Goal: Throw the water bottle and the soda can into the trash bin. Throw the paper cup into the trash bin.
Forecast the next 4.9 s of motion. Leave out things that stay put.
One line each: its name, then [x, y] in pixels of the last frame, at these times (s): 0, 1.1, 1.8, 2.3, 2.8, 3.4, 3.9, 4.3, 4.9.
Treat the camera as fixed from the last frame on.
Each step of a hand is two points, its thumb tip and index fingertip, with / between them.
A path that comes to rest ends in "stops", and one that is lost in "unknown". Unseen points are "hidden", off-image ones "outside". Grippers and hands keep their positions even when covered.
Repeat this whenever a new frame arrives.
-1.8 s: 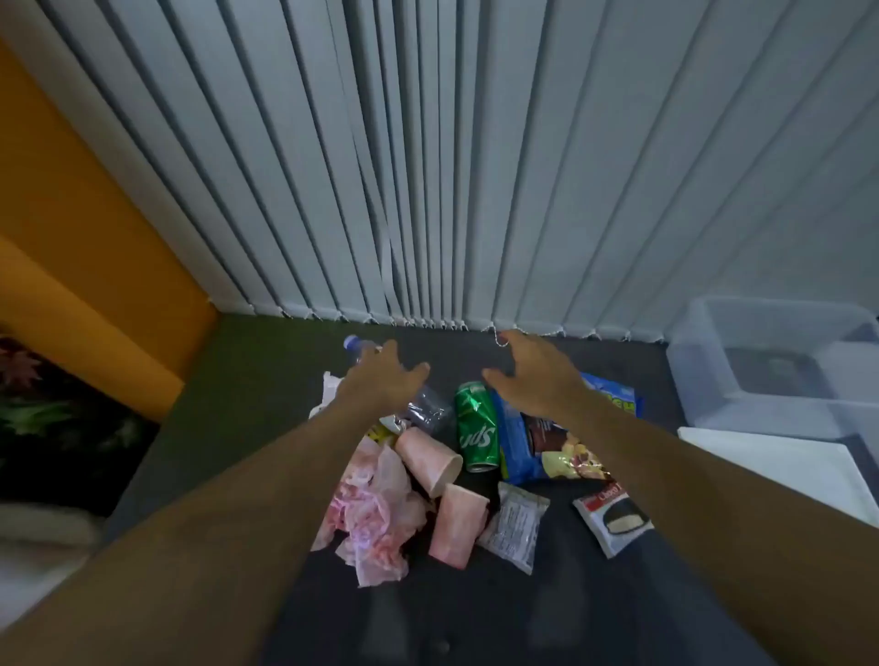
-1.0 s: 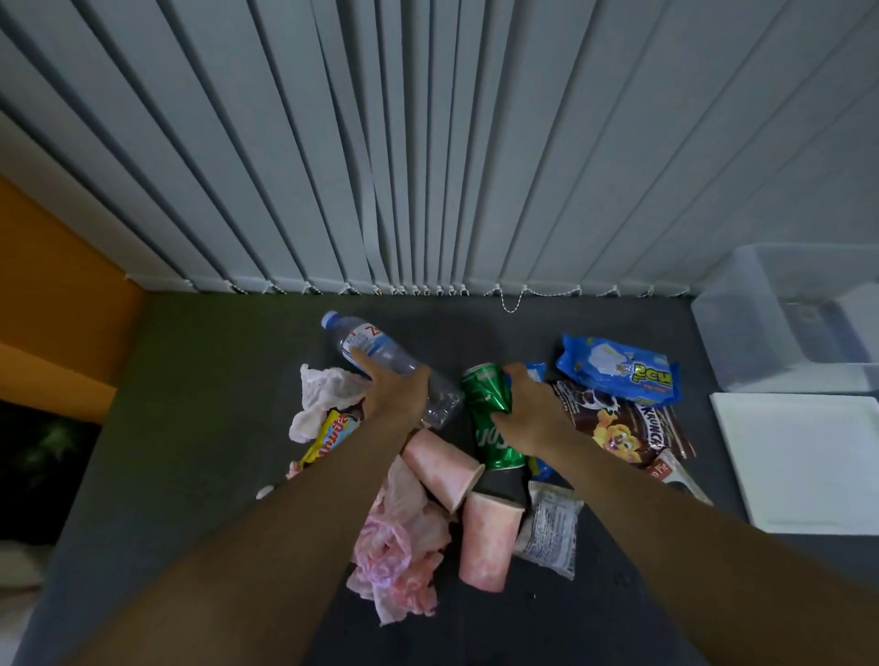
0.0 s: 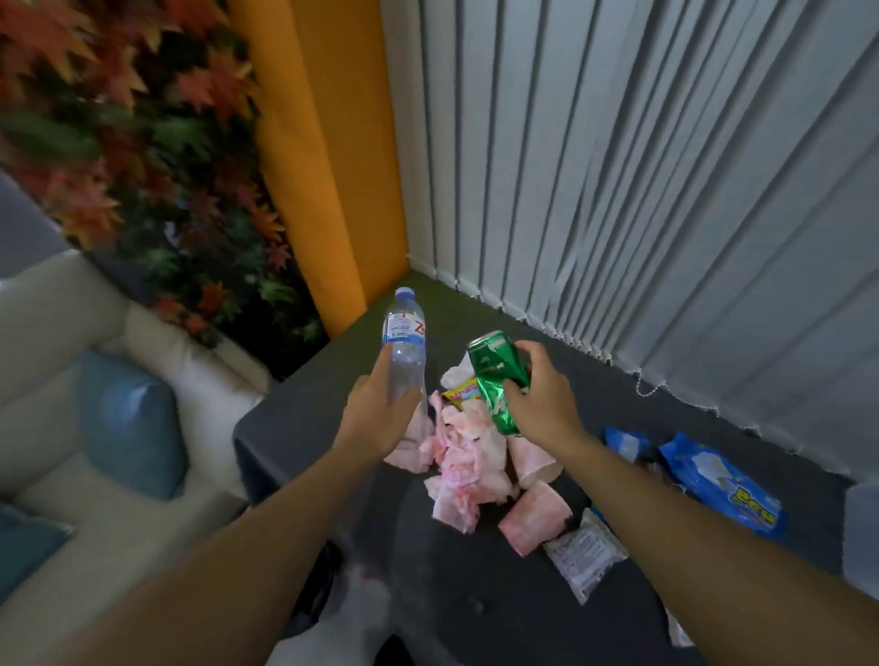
clear plastic water bottle: [405, 357] [179, 525] [272, 595] hidden hidden hidden hidden hidden hidden
green soda can: [500, 380] [215, 494] [282, 553] [259, 545] hidden hidden hidden hidden hidden
left hand: [417, 376]/[397, 335] [146, 531]/[124, 508] [248, 579]/[236, 570] [245, 556]/[233, 549] [169, 526]/[156, 510] [125, 403]/[117, 375] [322, 346]/[319, 313] [460, 373]/[461, 339] [539, 464]/[538, 414]
right hand: [511, 384]/[511, 348] [223, 494]/[222, 465] [290, 551]/[290, 531] [279, 549]/[288, 524] [205, 519]/[225, 489] [167, 401]/[198, 370] [357, 355]/[387, 327] [506, 388]/[532, 365] [546, 488]/[562, 491]

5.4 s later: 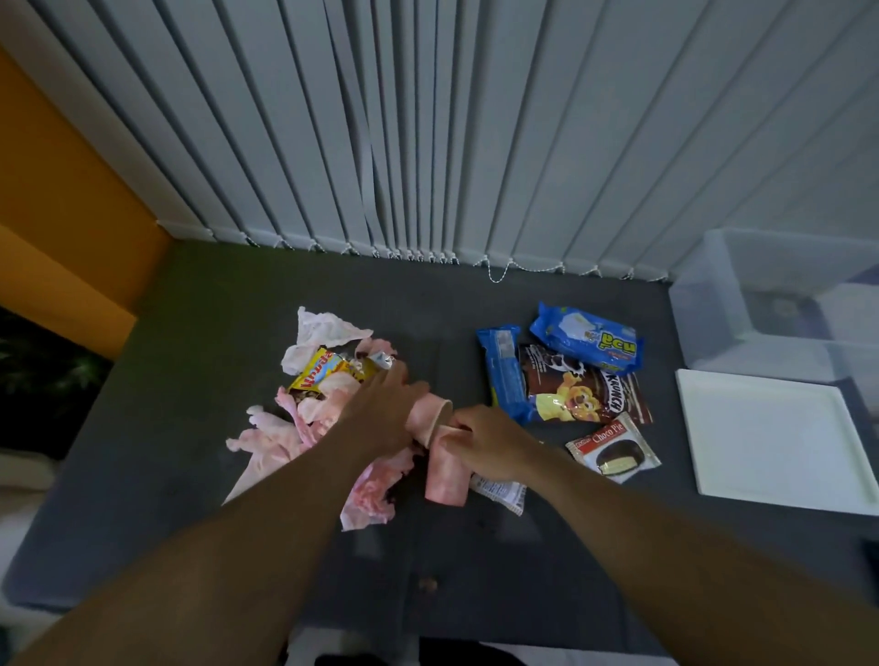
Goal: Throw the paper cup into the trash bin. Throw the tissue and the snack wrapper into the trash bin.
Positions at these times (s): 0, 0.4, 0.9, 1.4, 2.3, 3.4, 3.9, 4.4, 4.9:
pink paper cup: [426, 416] [399, 364] [212, 396] [11, 609] outside [212, 634] [212, 634] [212, 634] hidden
pink paper cup: [449, 466] [450, 406] [282, 403] [66, 571] [199, 646] hidden [224, 635] [224, 635] hidden
left hand: [412, 433]/[427, 383] [407, 393]/[388, 342] [208, 443]/[157, 411] outside outside outside outside [5, 512]/outside [261, 387]/[232, 338]
right hand: [448, 436]/[456, 448] [458, 389]/[458, 393] [298, 399]/[309, 404] [64, 579]/[65, 578] [186, 657]/[190, 660] outside/[67, 656] outside [74, 493]/[111, 419] [324, 381]/[342, 335]

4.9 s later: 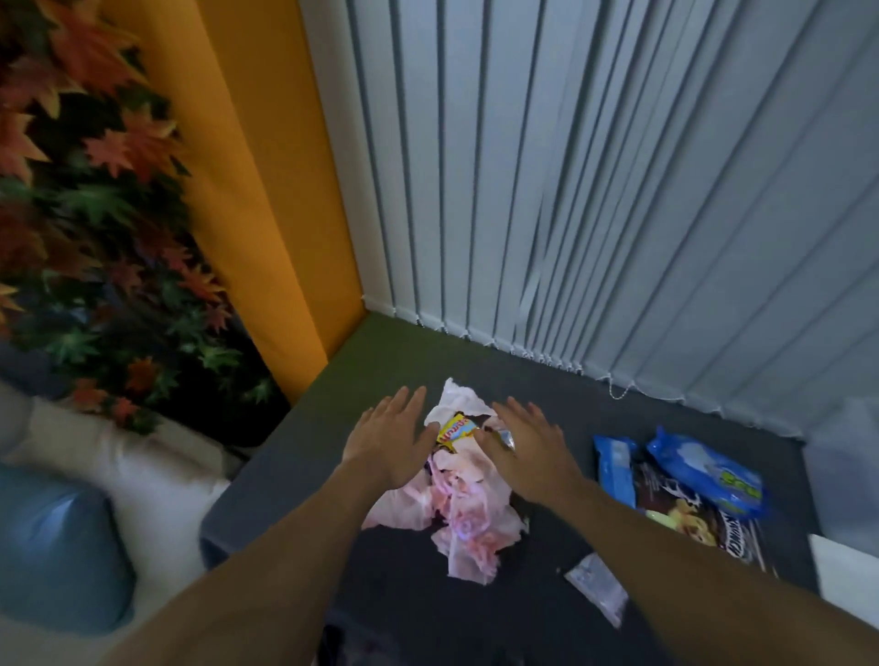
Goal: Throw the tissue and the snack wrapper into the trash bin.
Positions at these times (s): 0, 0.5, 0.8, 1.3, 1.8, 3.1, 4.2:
crumpled pink and white tissues: [464, 501] [464, 501] [464, 501] [464, 501] [464, 501] [482, 508] [474, 457]
yellow snack wrapper: [460, 430] [460, 430] [460, 430] [461, 413] [540, 422] [579, 473] [577, 465]
left hand: [436, 421]/[421, 383] [446, 453]/[435, 420] [421, 487]/[419, 453] [410, 473]/[412, 458] [489, 487]/[485, 437] [497, 503]/[506, 461] [485, 430]/[489, 413]
right hand: [479, 430]/[493, 402] [482, 442]/[494, 420] [452, 445]/[462, 429] [463, 431]/[481, 427] [537, 435]/[553, 425] [589, 479]/[598, 482] [587, 471]/[592, 474]

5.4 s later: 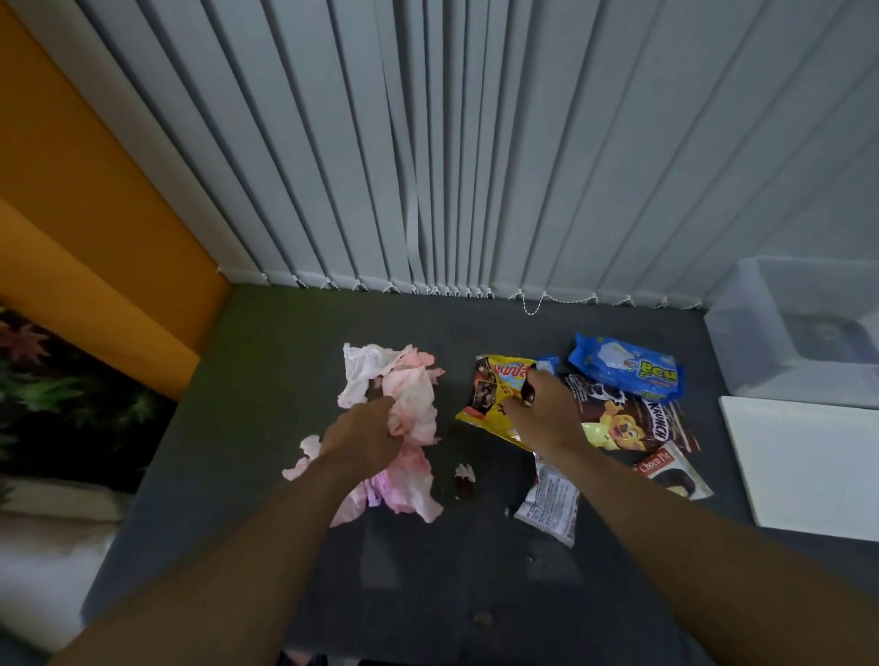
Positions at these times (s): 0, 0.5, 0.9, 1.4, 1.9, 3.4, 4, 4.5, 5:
crumpled pink and white tissues: [398, 439] [342, 469] [355, 496] [339, 428] [392, 411] [386, 399] [397, 455] [396, 478] [402, 483]
yellow snack wrapper: [499, 395] [466, 397] [451, 400] [456, 386] [489, 388] [485, 375] [490, 391] [491, 399] [492, 400]
left hand: [396, 431]/[393, 420] [347, 458]/[335, 444] [349, 500]/[337, 460] [337, 432]/[326, 421] [392, 428]/[388, 394] [371, 405]/[374, 396] [385, 457]/[385, 454] [370, 464]/[379, 452] [376, 477]/[387, 471]
right hand: [509, 398]/[518, 398] [477, 400]/[481, 396] [459, 402]/[464, 395] [465, 388]/[466, 382] [502, 390]/[515, 395] [498, 378]/[505, 382] [503, 394]/[514, 396] [503, 402]/[513, 403] [506, 404]/[518, 407]

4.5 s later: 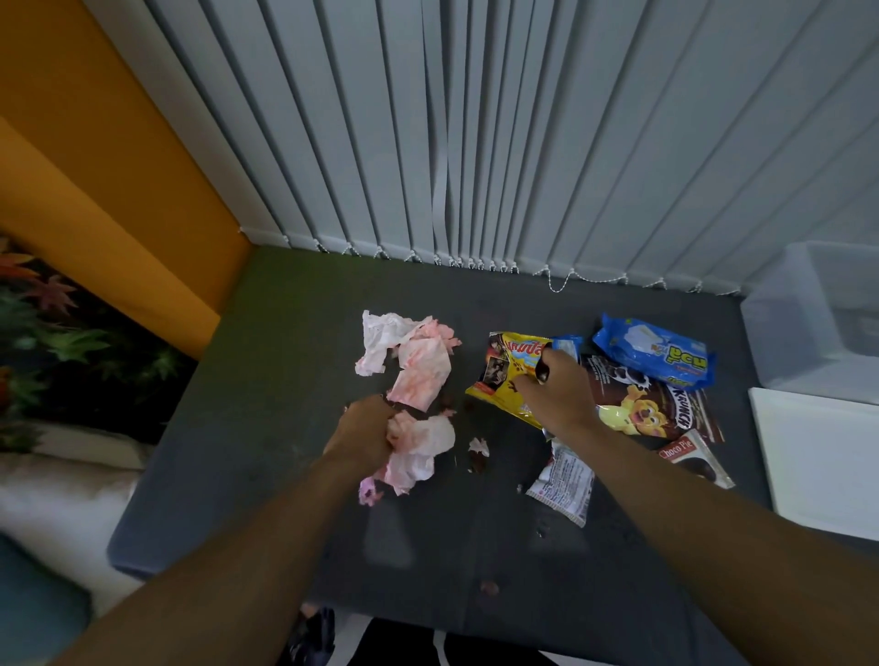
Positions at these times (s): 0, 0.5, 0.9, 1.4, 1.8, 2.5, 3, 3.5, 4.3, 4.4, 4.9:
crumpled pink and white tissues: [411, 448] [416, 453] [419, 453] [419, 446] [418, 446] [420, 453] [421, 455] [416, 462] [397, 393] [400, 378] [423, 346]
yellow snack wrapper: [511, 375] [512, 377] [513, 379] [512, 379] [511, 380] [512, 380] [513, 383] [510, 383] [502, 368] [502, 362] [516, 353]
left hand: [386, 432]/[395, 421] [391, 445]/[402, 440] [394, 442]/[410, 431] [403, 450]/[410, 433] [409, 449]/[407, 441] [399, 454]/[400, 439] [401, 456]/[401, 442] [392, 462]/[393, 451] [380, 409]/[378, 391] [389, 392]/[382, 375] [442, 357]/[420, 310]
right hand: [524, 379]/[534, 381] [527, 381]/[539, 385] [526, 382]/[535, 384] [525, 382]/[534, 386] [524, 384]/[531, 384] [524, 385]/[534, 387] [526, 387]/[539, 389] [522, 384]/[530, 387] [517, 371]/[530, 374] [516, 366]/[530, 370] [527, 360]/[538, 366]

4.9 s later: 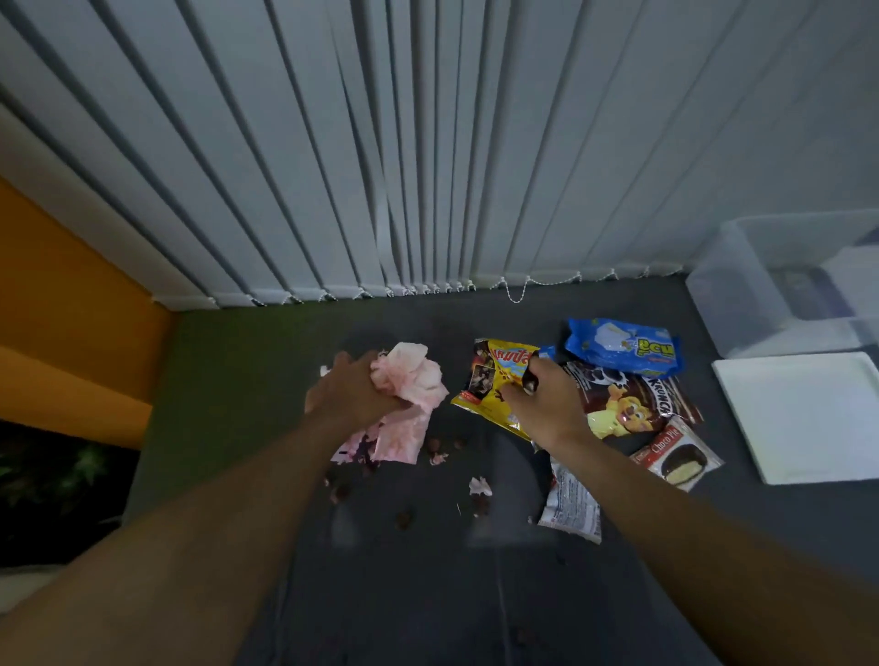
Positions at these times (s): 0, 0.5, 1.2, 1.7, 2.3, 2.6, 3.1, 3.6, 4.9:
crumpled pink and white tissues: [398, 397] [394, 399] [366, 427] [373, 441] [381, 425] [373, 418] [385, 434] [391, 430] outside
yellow snack wrapper: [499, 383] [494, 380] [497, 378] [508, 394] [491, 382] [492, 379] [498, 372] [508, 381] [300, 524]
left hand: [424, 407]/[386, 356] [398, 395]/[386, 372] [366, 418]/[365, 414] [372, 437]/[358, 437] [380, 422]/[377, 403] [404, 385]/[394, 396] [381, 424]/[378, 431] [393, 418]/[388, 400] outside/[171, 660]
right hand: [511, 389]/[524, 393] [506, 384]/[517, 390] [511, 381]/[518, 384] [521, 398]/[526, 399] [504, 385]/[505, 382] [505, 380]/[506, 377] [510, 376]/[511, 377] [517, 384]/[518, 379] [315, 517]/[319, 516]

